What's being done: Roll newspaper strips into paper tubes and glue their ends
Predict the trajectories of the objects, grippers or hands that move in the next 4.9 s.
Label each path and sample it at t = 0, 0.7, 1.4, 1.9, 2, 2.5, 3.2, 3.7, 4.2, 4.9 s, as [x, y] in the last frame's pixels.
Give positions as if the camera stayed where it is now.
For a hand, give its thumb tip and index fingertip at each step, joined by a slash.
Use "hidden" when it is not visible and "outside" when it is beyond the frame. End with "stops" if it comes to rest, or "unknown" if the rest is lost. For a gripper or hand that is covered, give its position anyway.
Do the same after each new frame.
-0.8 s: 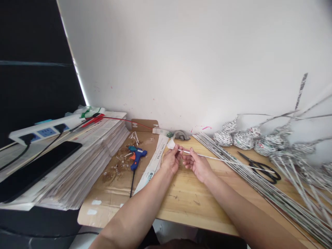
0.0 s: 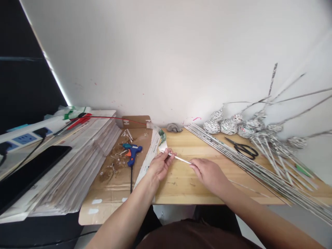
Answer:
rolled newspaper strip tube: [188, 163] [183, 171] [207, 195] [207, 198] [177, 168] [208, 195] [212, 200] [209, 197] [215, 205] [181, 177]
left hand: [168, 150]/[170, 149] [167, 153]/[169, 154] [167, 153]/[168, 155] [167, 154]/[169, 155] [167, 154]/[170, 155] [167, 154]/[171, 157] [167, 159]/[170, 159] [169, 162]/[170, 161] [171, 164]/[173, 164] [171, 165]/[172, 165]
right hand: [192, 164]/[190, 166] [186, 174]/[186, 181] [182, 170]/[180, 180] [177, 171]/[177, 175] [176, 172]/[178, 172] [180, 167]/[182, 179] [179, 175]/[181, 181] [183, 173]/[186, 184] [181, 175]/[183, 183] [179, 180]/[184, 185]

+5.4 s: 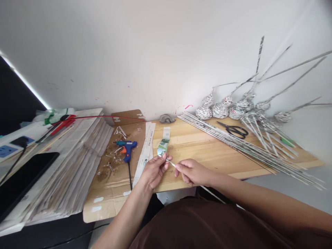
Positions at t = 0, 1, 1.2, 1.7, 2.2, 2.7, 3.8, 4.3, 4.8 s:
rolled newspaper strip tube: [205, 189] [176, 164] [211, 187] [207, 188] [176, 164] [204, 187] [204, 184] [173, 163] [205, 186]

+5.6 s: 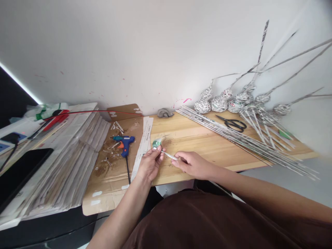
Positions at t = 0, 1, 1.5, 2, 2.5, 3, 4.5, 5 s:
rolled newspaper strip tube: [174, 158] [179, 157] [179, 160] [172, 158] [200, 178] [206, 177] [205, 177] [167, 155]
left hand: [161, 148]/[161, 147] [149, 143]/[151, 143] [153, 145]/[153, 144] [158, 147]/[158, 147] stops
right hand: [175, 161]/[177, 166] [185, 157]/[186, 167] [183, 164]/[185, 171] [175, 160]/[177, 166] [172, 157]/[174, 167] [171, 159]/[173, 167] [169, 158]/[171, 165] [168, 157]/[171, 162]

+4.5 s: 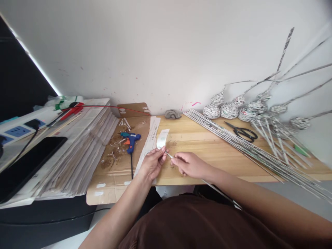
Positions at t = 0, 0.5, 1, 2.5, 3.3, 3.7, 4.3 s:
rolled newspaper strip tube: [209, 184] [171, 156] [205, 186] [206, 184] [204, 187] [205, 185] [205, 183]

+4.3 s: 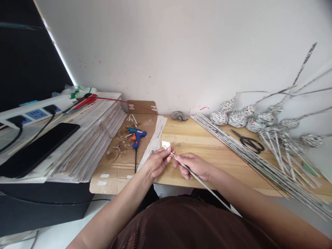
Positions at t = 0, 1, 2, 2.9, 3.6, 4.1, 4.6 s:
rolled newspaper strip tube: [207, 188] [210, 190] [175, 157] [214, 190] [208, 187] [190, 161] [188, 163]
left hand: [171, 148]/[172, 150] [170, 149]/[172, 149] [166, 146]/[168, 146] [161, 142]/[164, 142] [165, 147]/[167, 147] [154, 140]/[157, 141] [159, 142]/[161, 140]
right hand: [176, 156]/[175, 167] [175, 158]/[176, 166] [177, 161]/[179, 167] [190, 165]/[191, 181] [173, 161]/[173, 168] [192, 164]/[195, 172] [193, 163]/[194, 174]

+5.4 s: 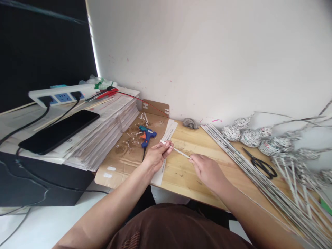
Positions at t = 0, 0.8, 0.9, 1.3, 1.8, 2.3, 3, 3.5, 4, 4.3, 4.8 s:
rolled newspaper strip tube: [188, 157] [185, 160] [186, 161] [186, 161] [174, 143] [199, 186] [174, 185] [165, 186] [161, 184] stops
blue hot glue gun: [148, 134] [148, 134] [148, 134] [148, 134] [148, 134] [148, 134] [148, 134] [150, 130] [159, 124] [166, 130] [164, 147]
left hand: [169, 144]/[170, 143] [170, 146]/[170, 143] [170, 145]/[170, 143] [172, 147]/[171, 143] [176, 146]/[175, 144] [167, 148]/[167, 145] [153, 154]/[152, 153] [141, 157]/[140, 155] [131, 150]/[129, 148] [130, 145]/[128, 142] [132, 143]/[130, 140]
right hand: [191, 160]/[189, 162] [188, 162]/[187, 169] [187, 163]/[186, 168] [188, 161]/[186, 170] [174, 143]/[175, 143] [168, 140]/[168, 144] [147, 135]/[151, 145] [145, 138]/[147, 140] [151, 132]/[154, 131] [160, 136]/[153, 139] [153, 158]/[151, 154]

